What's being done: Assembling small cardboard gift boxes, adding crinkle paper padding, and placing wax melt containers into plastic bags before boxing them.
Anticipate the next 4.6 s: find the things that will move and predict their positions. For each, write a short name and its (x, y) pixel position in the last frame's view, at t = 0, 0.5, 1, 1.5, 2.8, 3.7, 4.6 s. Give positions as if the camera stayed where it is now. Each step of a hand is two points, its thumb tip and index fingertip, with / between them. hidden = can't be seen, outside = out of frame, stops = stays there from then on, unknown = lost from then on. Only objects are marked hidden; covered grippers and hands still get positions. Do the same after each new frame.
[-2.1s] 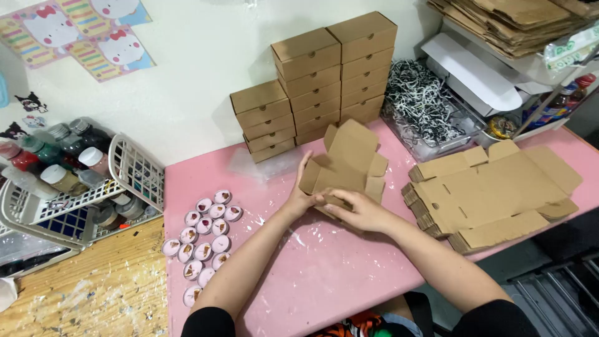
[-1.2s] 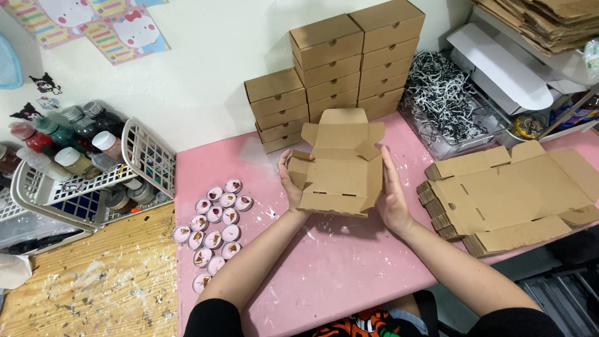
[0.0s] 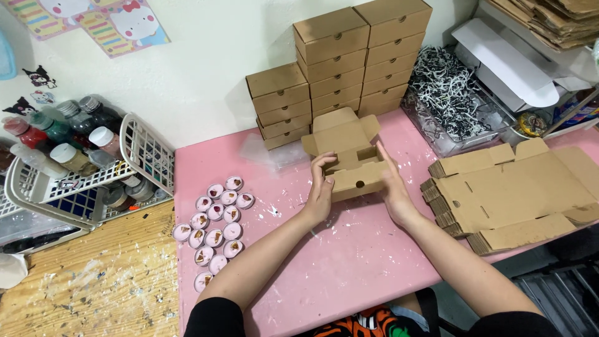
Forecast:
brown cardboard gift box: (351, 161) (354, 160) (353, 161) (352, 160) (360, 169) (373, 159) (373, 159)
left hand: (331, 178)/(333, 158) (342, 187)/(327, 168) (341, 197)/(332, 171) (339, 199)/(329, 170) (346, 182)/(329, 151) (441, 135)/(441, 99) (444, 107)/(453, 95)
right hand: (393, 164)/(381, 143) (381, 182)/(387, 154) (376, 189)/(377, 165) (376, 191)/(378, 166) (388, 180)/(384, 156) (463, 113)/(463, 100) (459, 122)/(463, 102)

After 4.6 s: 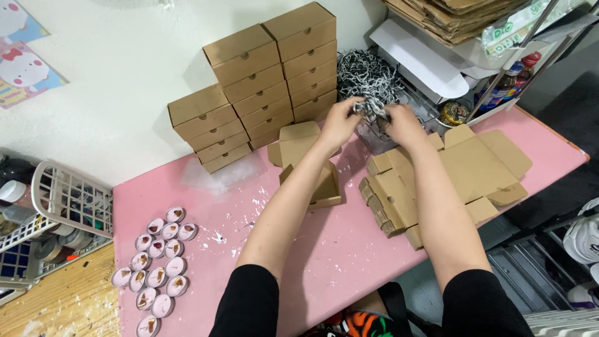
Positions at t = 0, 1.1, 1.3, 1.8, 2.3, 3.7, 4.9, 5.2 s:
brown cardboard gift box: (309, 168) (309, 168) (309, 168) (300, 179) (301, 178) (292, 180) (252, 199) (200, 233)
bunch of black and white crinkle paper: (372, 110) (290, 185) (288, 192) (290, 194) (296, 195) (301, 194) (265, 207) (251, 223)
small clear plastic bag: hidden hidden hidden hidden hidden (209, 185) (222, 175) (217, 180)
left hand: (361, 114)/(367, 102) (284, 186)/(290, 171) (274, 197)/(282, 170) (277, 212)/(268, 201) (271, 210)/(270, 207) (305, 198)/(300, 195) (228, 171)/(226, 171) (230, 178)/(227, 174)
right hand: (379, 126)/(379, 107) (310, 181)/(299, 169) (309, 189)/(304, 180) (320, 187)/(302, 190) (319, 189)/(307, 195) (324, 192)/(329, 189) (274, 228)/(286, 214) (244, 190)/(252, 151)

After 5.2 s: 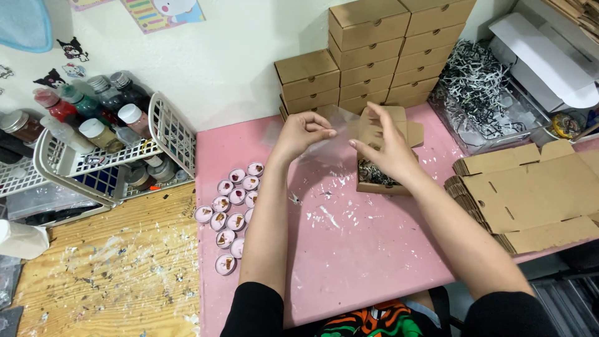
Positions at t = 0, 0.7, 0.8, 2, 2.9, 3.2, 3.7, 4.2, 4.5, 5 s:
small clear plastic bag: (335, 129) (344, 135) (348, 135) (339, 141) (304, 133) (303, 136) (340, 158) (349, 173) (353, 169) (381, 137)
round pink wax melt container: (262, 185) (262, 185) (262, 185) hidden (278, 193) (277, 190) (350, 127) (361, 148) (353, 173) (385, 146)
left hand: (333, 134)/(329, 130) (345, 145)/(333, 131) (343, 147)/(334, 133) (332, 130)/(323, 129) (304, 127)/(302, 119) (305, 130)/(303, 123) (342, 155)/(340, 147) (354, 159)/(357, 154) (357, 148)/(357, 143) (355, 132)/(352, 128)
right hand: (352, 146)/(367, 110) (364, 142)/(365, 125) (360, 146)/(362, 135) (361, 164)/(359, 167) (273, 205)/(270, 178) (272, 205)/(271, 176) (360, 138)/(347, 109) (376, 151)/(351, 135) (374, 147)/(359, 127) (397, 149)/(393, 141)

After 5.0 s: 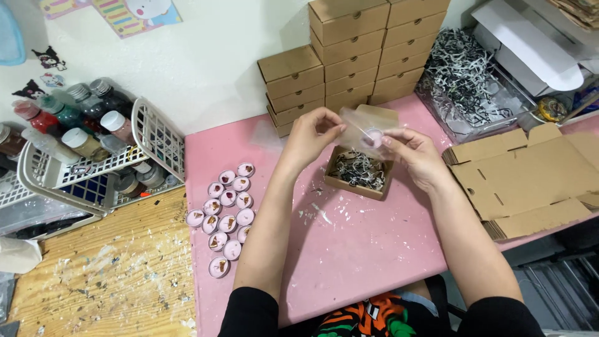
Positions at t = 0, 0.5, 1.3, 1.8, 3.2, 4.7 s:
brown cardboard gift box: (361, 165) (361, 165) (370, 153) (369, 152) (354, 156) (351, 148)
small clear plastic bag: (368, 131) (364, 160) (366, 165) (364, 168) hidden hidden
round pink wax melt container: (373, 139) (369, 166) (372, 170) (369, 170) hidden hidden
left hand: (343, 127)/(339, 123) (338, 154)/(338, 137) (357, 166)/(340, 143) (352, 194)/(338, 144) (349, 176)/(320, 141) (331, 157)/(319, 137)
right hand: (386, 142)/(381, 134) (378, 165)/(382, 145) (385, 156)/(398, 141) (390, 148)/(387, 145) (384, 145)/(377, 142) (373, 152)/(371, 132)

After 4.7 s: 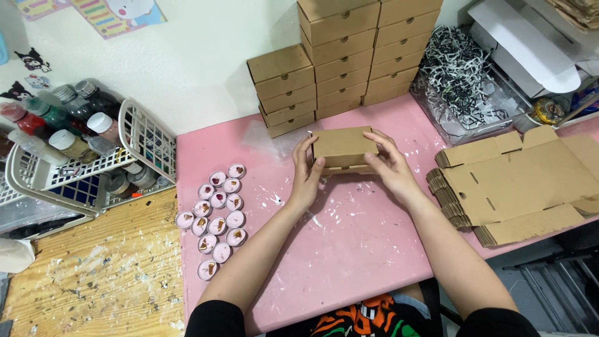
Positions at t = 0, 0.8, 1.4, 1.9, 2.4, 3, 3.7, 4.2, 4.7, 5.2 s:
brown cardboard gift box: (344, 152) (343, 146) (273, 77) (268, 55) stops
brown cardboard gift box: (518, 181) (518, 181) (518, 181) (518, 181) (518, 181) (530, 180) (419, 141) (353, 171) (333, 154) (345, 162)
left hand: (324, 160)/(313, 140) (341, 176)/(306, 131) (272, 103)/(231, 76) (257, 83)/(237, 68) (260, 87)/(230, 68) (440, 182)/(443, 173) (350, 154)/(354, 109) (326, 171)/(315, 145) (293, 160)/(286, 140) (316, 200)/(311, 140)
right hand: (366, 156)/(365, 135) (375, 151)/(374, 139) (305, 84)/(301, 65) (298, 71)/(292, 44) (330, 81)/(333, 50) (453, 175)/(464, 171) (385, 180)/(377, 173) (374, 149)/(356, 158) (385, 172)/(381, 124) (367, 160)/(370, 136)

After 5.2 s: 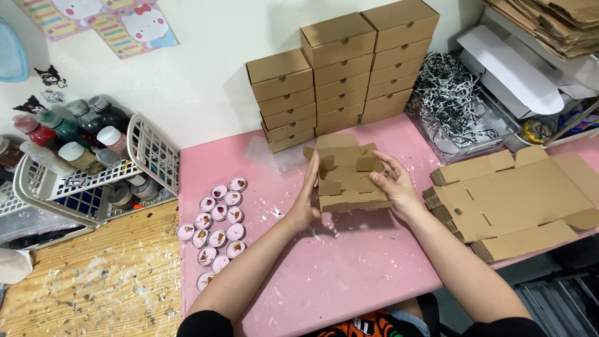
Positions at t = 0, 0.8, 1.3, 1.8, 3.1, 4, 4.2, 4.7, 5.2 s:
brown cardboard gift box: (350, 178) (349, 168) (345, 169) (353, 169) (375, 173) (396, 161) stops
bunch of black and white crinkle paper: hidden hidden hidden hidden hidden (466, 111) (458, 111) (451, 111) (429, 100)
left hand: (321, 214)/(316, 155) (335, 197)/(320, 178) (330, 206)/(322, 183) (335, 202)/(322, 165) (363, 199)/(341, 161) (466, 138)/(465, 91) (444, 121)/(451, 108) (449, 122)/(445, 112) (417, 108)/(423, 107)
right hand: (371, 176)/(373, 153) (370, 194)/(379, 163) (365, 204)/(376, 171) (380, 188)/(383, 165) (428, 144)/(423, 126) (461, 118)/(469, 107) (466, 122)/(472, 103) (461, 118)/(462, 105) (458, 116)/(458, 112)

